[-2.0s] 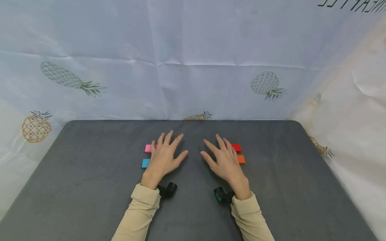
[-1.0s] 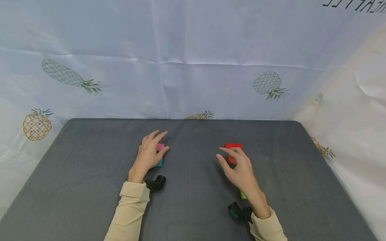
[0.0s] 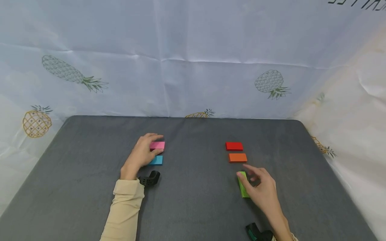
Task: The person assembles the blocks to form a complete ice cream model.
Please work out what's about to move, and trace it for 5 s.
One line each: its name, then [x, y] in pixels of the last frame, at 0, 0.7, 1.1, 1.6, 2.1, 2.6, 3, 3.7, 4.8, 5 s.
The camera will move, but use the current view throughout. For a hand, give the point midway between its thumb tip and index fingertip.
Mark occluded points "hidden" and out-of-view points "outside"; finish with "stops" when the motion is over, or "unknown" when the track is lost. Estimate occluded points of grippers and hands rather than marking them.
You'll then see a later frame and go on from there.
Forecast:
pink block: [156, 145] [156, 145] [156, 145] [157, 145] [163, 144] [171, 144] [177, 145] [194, 155] [205, 167] [204, 167]
lime green block: [244, 185] [243, 184] [243, 184] [243, 184] [240, 183] [233, 181] [224, 180] [211, 185] [205, 189] [205, 189]
left hand: [160, 144] [158, 146] [158, 146] [158, 145] [164, 144] [171, 145] [179, 147] [197, 157] [208, 170] [208, 170]
right hand: [241, 172] [242, 179] [242, 180] [242, 181] [239, 179] [231, 177] [221, 177] [208, 181] [200, 186] [200, 186]

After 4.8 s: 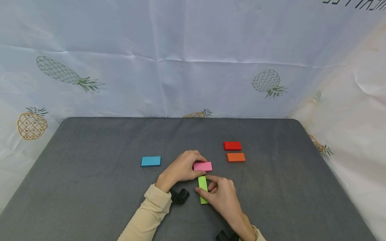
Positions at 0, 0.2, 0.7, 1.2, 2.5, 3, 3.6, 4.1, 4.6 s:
left hand: [206, 170] [206, 170] [203, 169] [203, 172] [203, 173] [202, 174] [182, 163] [159, 155] [153, 163]
right hand: [198, 187] [199, 187] [199, 186] [199, 186] [207, 175] stops

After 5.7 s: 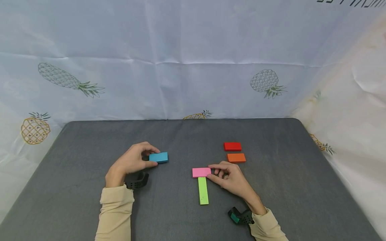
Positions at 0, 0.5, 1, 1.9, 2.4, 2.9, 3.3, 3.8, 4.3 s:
blue block: [159, 157] [176, 158] [184, 162] [187, 164] [188, 164] [189, 164] [189, 164] [194, 164] [196, 164]
left hand: [157, 160] [175, 161] [183, 164] [186, 167] [188, 167] [180, 165] [180, 166] [185, 166] [188, 166]

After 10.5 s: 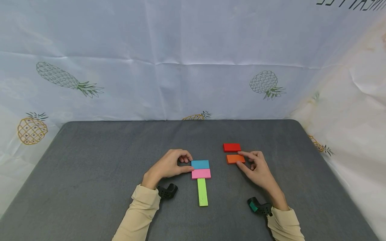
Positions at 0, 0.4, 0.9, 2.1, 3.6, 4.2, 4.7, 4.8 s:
orange block: [236, 159] [236, 159] [236, 159] [229, 150] [215, 154] [213, 155] stops
right hand: [239, 160] [239, 161] [239, 160] [232, 152] [217, 155] [215, 157] stops

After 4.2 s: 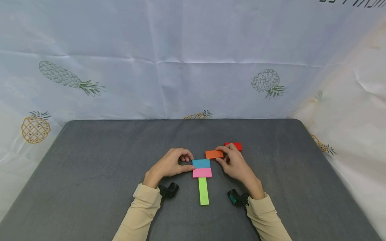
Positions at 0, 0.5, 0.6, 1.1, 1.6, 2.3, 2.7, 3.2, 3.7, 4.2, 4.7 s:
orange block: [214, 154] [213, 154] [212, 154] [210, 155] [207, 155] [207, 155] [205, 155] [203, 155] stops
right hand: [216, 156] [216, 156] [215, 156] [214, 157] [212, 157] [214, 156] [212, 156] [209, 156] stops

